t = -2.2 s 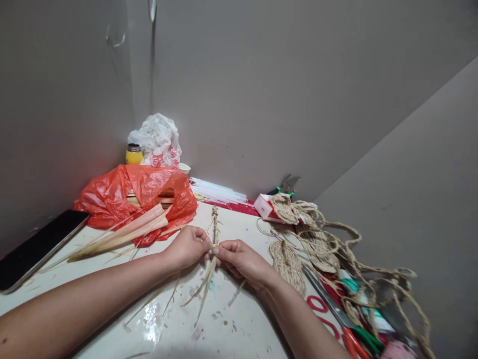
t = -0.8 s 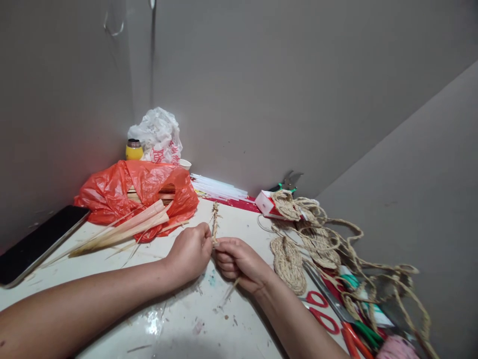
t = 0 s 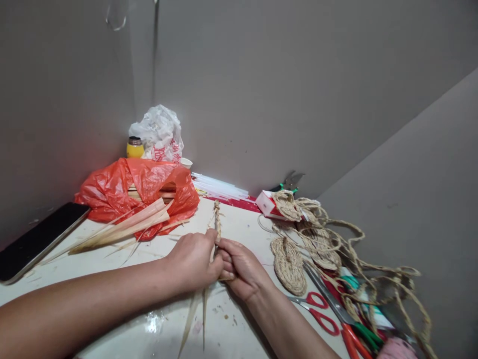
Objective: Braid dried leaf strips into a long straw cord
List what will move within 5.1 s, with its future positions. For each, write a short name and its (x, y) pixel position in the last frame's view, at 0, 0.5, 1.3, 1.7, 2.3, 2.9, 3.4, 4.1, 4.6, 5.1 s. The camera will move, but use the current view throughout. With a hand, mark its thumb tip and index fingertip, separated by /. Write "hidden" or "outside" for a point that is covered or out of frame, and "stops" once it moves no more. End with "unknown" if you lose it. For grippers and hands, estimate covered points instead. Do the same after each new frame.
left hand: (215, 251)/(215, 246) (213, 242)/(213, 255) (218, 249)/(213, 259) (216, 248)/(212, 257) (217, 251)/(213, 255) (222, 247)/(214, 255) (208, 252)/(204, 260) (213, 258)/(210, 269) (209, 245)/(211, 258) (212, 249)/(209, 258)
right hand: (214, 239)/(224, 249) (215, 246)/(217, 255) (210, 253)/(217, 263) (224, 251)/(227, 263) (212, 267)/(215, 283) (214, 237)/(218, 261) (210, 243)/(215, 259) (212, 247)/(215, 255) (212, 248)/(217, 264) (216, 253)/(221, 268)

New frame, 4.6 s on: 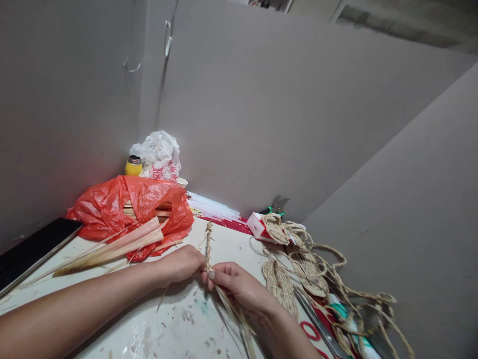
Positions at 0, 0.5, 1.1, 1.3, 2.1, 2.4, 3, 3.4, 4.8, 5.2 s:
thin dried leaf strip: hidden hidden hidden hidden hidden (127, 260) (109, 252) (159, 253) (170, 311) (170, 306)
left hand: (203, 268)/(205, 282) (206, 273)/(203, 282) (213, 273)/(204, 277) (215, 274)/(204, 278) (171, 218)/(169, 224) (162, 227)/(159, 228) (177, 249)/(171, 254) (194, 231)/(187, 235) (211, 265)/(205, 266) (207, 265)/(201, 267)
right hand: (206, 271)/(211, 289) (210, 278)/(214, 293) (216, 260)/(225, 283) (209, 258)/(214, 281) (211, 264)/(223, 282) (209, 266)/(221, 284) (209, 265)/(221, 283) (210, 264)/(222, 282) (210, 263)/(219, 282) (206, 262)/(218, 285)

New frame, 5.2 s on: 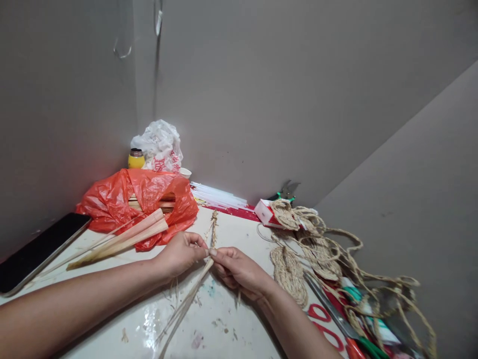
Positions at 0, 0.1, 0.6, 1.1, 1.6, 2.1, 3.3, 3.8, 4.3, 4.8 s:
braided straw cord: (214, 243) (213, 244) (211, 244) (211, 241) (212, 244) (211, 248) (208, 249) (201, 252) stops
left hand: (211, 252)/(206, 254) (212, 252)/(206, 255) (206, 252)/(204, 256) (203, 259)/(206, 265) (202, 258)/(206, 261) (207, 259)/(209, 274) (205, 265)/(203, 278) (207, 267)/(198, 270) (204, 269)/(195, 273) (203, 279)/(205, 285)
right hand: (210, 250)/(223, 270) (210, 250)/(225, 268) (205, 256)/(218, 272) (208, 252)/(218, 265) (206, 258)/(211, 265) (208, 263)/(210, 277) (201, 265)/(201, 282) (195, 295)/(204, 313) (195, 257)/(204, 278) (198, 260)/(209, 280)

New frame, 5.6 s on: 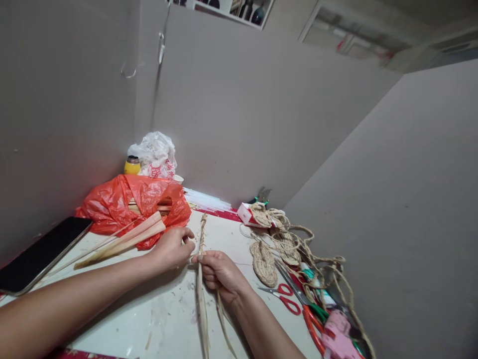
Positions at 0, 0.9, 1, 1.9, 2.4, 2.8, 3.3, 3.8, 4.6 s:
left hand: (192, 246)/(195, 245) (200, 255)/(202, 267) (200, 257)/(202, 268) (203, 255)/(196, 265) (205, 257)/(196, 260) (203, 260)/(200, 267) (204, 261)/(193, 261) (188, 248)/(181, 252) (148, 219)/(144, 218)
right hand: (198, 258)/(199, 263) (204, 260)/(204, 268) (204, 261)/(203, 269) (194, 264)/(194, 277) (211, 259)/(212, 273) (196, 249)/(202, 268) (198, 250)/(206, 267) (200, 251)/(211, 266) (200, 253)/(210, 266)

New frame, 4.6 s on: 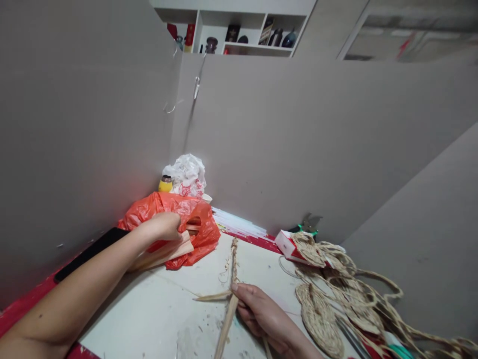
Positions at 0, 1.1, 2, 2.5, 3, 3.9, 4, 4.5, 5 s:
braided straw cord: (234, 277) (235, 278) (231, 277) (233, 277) (235, 274) (232, 268) (232, 267) (232, 270) (232, 274)
wide dried leaf: (157, 255) (191, 297) (190, 323) (196, 317) (203, 298) (217, 312) (216, 311) (214, 313) (172, 227)
left hand: (178, 236)/(174, 235) (219, 270)/(217, 266) (220, 288)/(220, 286) (215, 287)/(210, 283) (219, 272)/(224, 262) (225, 291)/(230, 286) (226, 290)/(230, 286) (225, 289)/(228, 288) (195, 186)/(195, 189)
right hand: (230, 284)/(243, 303) (233, 282)/(245, 302) (229, 286)/(236, 306) (230, 286)/(239, 305) (231, 279)/(239, 304) (225, 280)/(236, 299) stops

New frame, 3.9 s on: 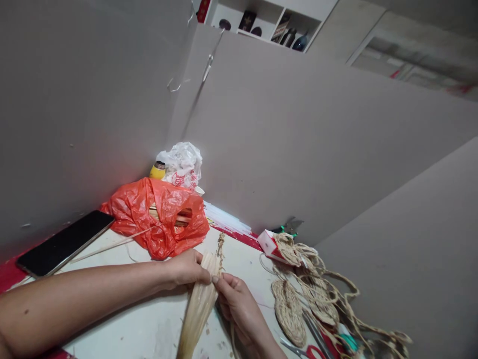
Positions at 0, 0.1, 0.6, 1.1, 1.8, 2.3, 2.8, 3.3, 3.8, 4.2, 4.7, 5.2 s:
wide dried leaf: (200, 304) (200, 304) (198, 306) (169, 218) (167, 232) stops
narrow dried leaf strip: hidden hidden hidden (196, 312) (198, 315) (192, 297) (203, 283) (211, 325) hidden hidden hidden hidden
left hand: (210, 284)/(215, 280) (211, 283)/(215, 280) (212, 282)/(214, 281) (202, 173)/(199, 177) (226, 266)/(219, 268) (211, 245)/(206, 245) (218, 269)/(214, 269) (222, 273)/(216, 281) (214, 275)/(217, 287) (211, 280)/(216, 291) (219, 282)/(219, 288) (214, 283)/(219, 289)
right hand: (212, 273)/(219, 292) (212, 273)/(218, 291) (211, 274)/(215, 292) (209, 275)/(217, 293) (218, 269)/(222, 289) (219, 271)/(213, 282) (219, 270)/(214, 283) (222, 271)/(212, 284) (217, 276)/(222, 298) (212, 279)/(223, 301) (215, 273)/(217, 293) (216, 275)/(221, 294)

